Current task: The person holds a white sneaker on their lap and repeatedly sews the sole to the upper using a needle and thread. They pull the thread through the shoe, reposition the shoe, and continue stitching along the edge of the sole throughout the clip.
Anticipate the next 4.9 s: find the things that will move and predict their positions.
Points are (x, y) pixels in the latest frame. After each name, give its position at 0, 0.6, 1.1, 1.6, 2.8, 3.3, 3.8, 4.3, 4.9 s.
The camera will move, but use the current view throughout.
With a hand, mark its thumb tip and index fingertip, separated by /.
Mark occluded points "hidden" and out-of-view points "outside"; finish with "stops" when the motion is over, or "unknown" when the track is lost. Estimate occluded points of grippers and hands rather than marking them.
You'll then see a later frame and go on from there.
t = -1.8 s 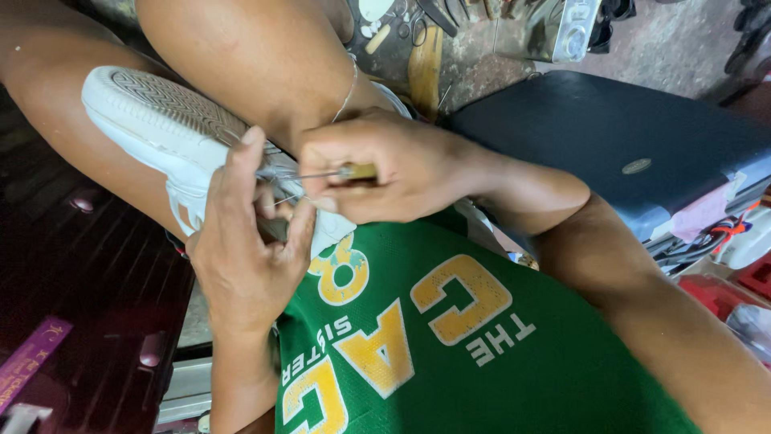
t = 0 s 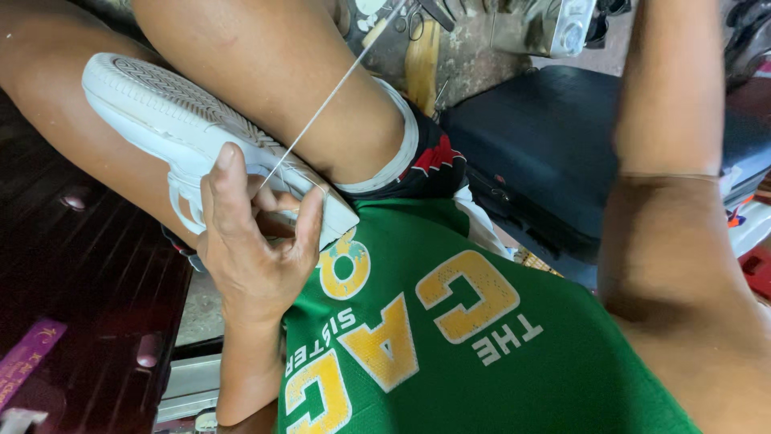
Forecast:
white sneaker: (205, 145) (202, 144) (220, 166) (223, 169) (219, 167) (210, 176) (248, 191) (252, 190) (256, 195)
wooden-handled stitching awl: hidden (325, 170) (343, 134) (310, 146) (348, 143) (338, 126) (287, 215) (271, 226) (355, 134)
white sewing thread: hidden (307, 95) (294, 127) (285, 139) (282, 127) (288, 147) (289, 109) (270, 126) (288, 181)
left hand: (316, 184)/(219, 150) (316, 180)/(210, 141) (260, 266)/(253, 247) (249, 243)/(262, 256) (261, 213)/(253, 204) (259, 238)/(242, 216) (281, 224)/(282, 202) (286, 225)/(293, 213) (284, 244)/(273, 198)

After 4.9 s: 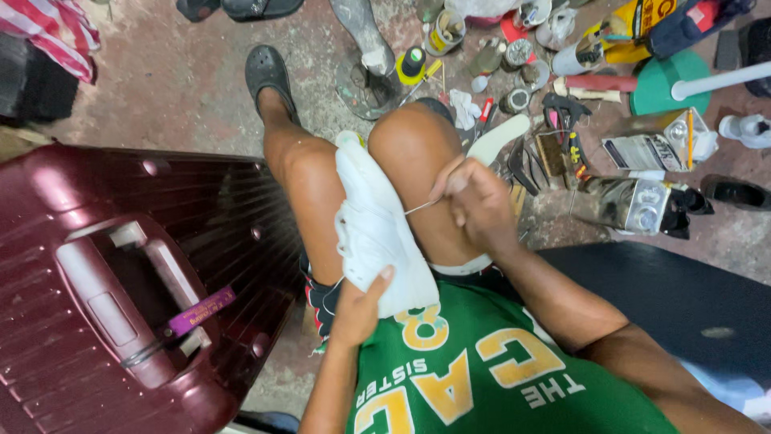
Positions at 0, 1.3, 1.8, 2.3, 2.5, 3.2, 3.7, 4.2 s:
white sneaker: (379, 231) (357, 251) (355, 245) (354, 254) (352, 255) (349, 245) (354, 233) (366, 228)
wooden-handled stitching awl: (464, 197) (391, 266) (397, 258) (385, 270) (386, 273) (387, 275) (389, 246) (389, 216)
left hand: (388, 267)/(386, 239) (322, 305)/(349, 246) (320, 303)/(346, 246) (312, 308)/(343, 253) (311, 308)/(337, 247) (316, 313)/(342, 240) (326, 295)/(345, 232) (331, 281)/(355, 229)
right hand: (455, 178)/(449, 187) (389, 267)/(366, 257) (389, 258)/(365, 246) (378, 273)/(357, 256) (379, 275)/(359, 260) (363, 280)/(362, 261) (371, 254)/(369, 238) (370, 223)/(373, 211)

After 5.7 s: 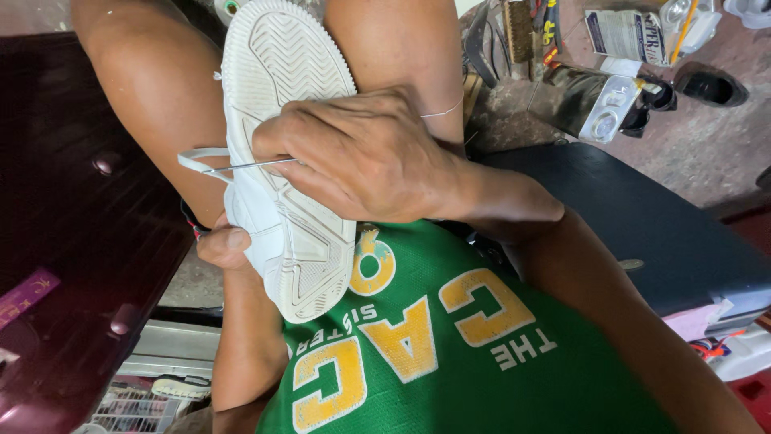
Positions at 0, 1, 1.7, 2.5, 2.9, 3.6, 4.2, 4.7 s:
white sneaker: (287, 166) (301, 156) (302, 147) (303, 165) (302, 170) (307, 165) (301, 176) (295, 192)
wooden-handled stitching awl: (299, 159) (418, 132) (374, 179) (366, 162) (364, 164) (360, 178) (359, 155) (377, 159)
white sewing thread: (438, 113) (384, 128) (410, 105) (410, 105) (410, 105) (410, 105) (410, 105) (404, 94)
left hand: (239, 237)/(293, 163) (254, 234)/(283, 153) (269, 236)/(284, 160) (323, 226)/(313, 195) (311, 234)/(305, 192) (326, 229)/(320, 208) (304, 226)/(305, 202) (211, 246)/(195, 232)
right hand: (283, 164)/(270, 141) (378, 145)/(370, 110) (370, 179)/(332, 156) (379, 157)/(352, 143) (371, 165)/(340, 155) (363, 179)/(343, 159) (344, 167)/(345, 157) (349, 154)/(346, 149)

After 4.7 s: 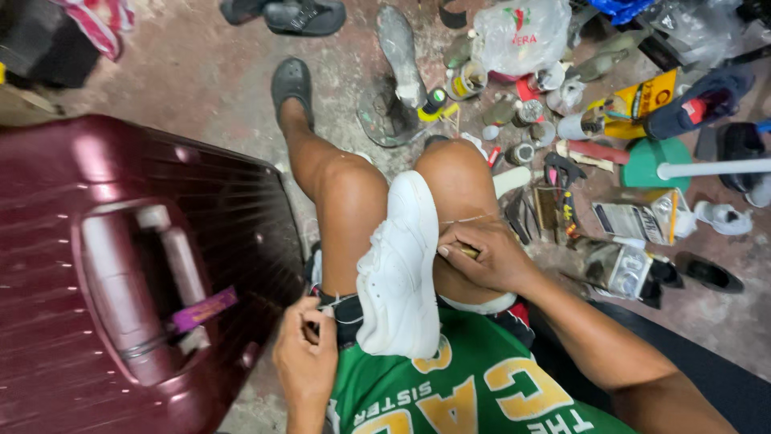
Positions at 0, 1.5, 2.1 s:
white sewing thread: (464, 219) (453, 208) (445, 214)
left hand: (324, 306)/(315, 294) (390, 281)/(399, 260) (396, 276)/(398, 248)

